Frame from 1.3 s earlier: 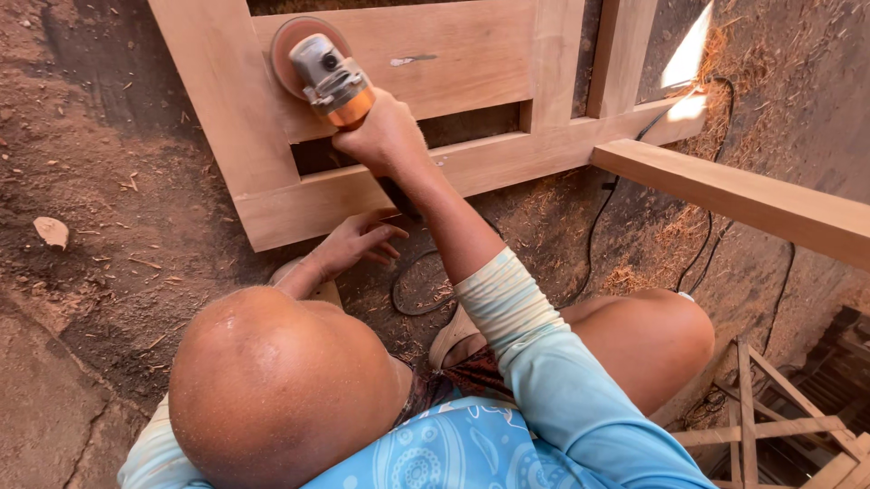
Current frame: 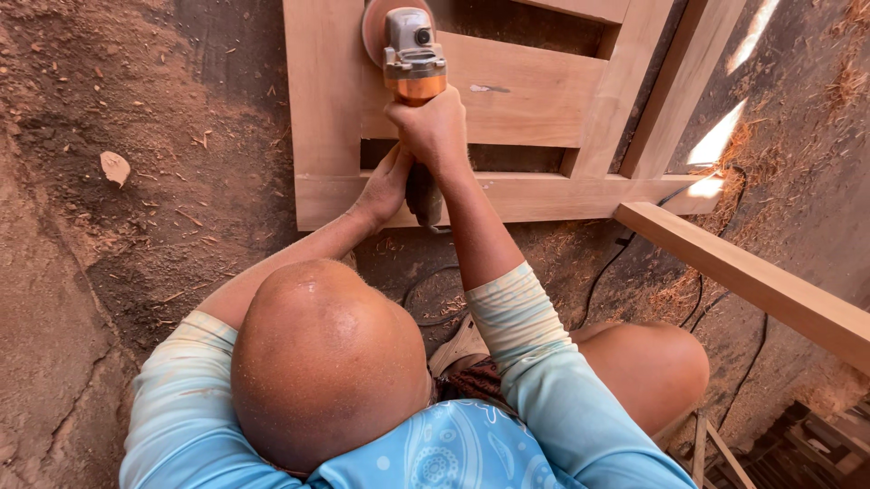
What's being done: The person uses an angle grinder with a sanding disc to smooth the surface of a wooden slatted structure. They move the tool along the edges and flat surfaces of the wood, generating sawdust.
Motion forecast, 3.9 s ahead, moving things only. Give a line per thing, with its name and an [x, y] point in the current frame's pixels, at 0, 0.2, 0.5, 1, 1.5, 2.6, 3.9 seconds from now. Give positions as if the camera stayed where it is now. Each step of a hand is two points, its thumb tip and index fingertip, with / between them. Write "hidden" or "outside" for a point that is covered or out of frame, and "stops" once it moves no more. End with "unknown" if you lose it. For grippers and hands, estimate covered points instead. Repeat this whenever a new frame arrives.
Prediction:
orange angle grinder with sanding disc: [419, 88] [402, 86] [419, 105] [581, 137] [634, 124] [630, 118] [620, 164]
left hand: [408, 141]/[428, 149] [397, 145]/[417, 154] [421, 166]/[438, 173] [446, 189]/[458, 195] [447, 191]/[456, 197] [460, 195]/[467, 201] [464, 195]/[470, 202]
right hand: [394, 102]/[411, 106] [381, 106]/[395, 105] [406, 124]/[421, 112] [558, 143]/[563, 145] [611, 129]/[615, 128] [612, 113]/[619, 117] [596, 169]/[596, 173]

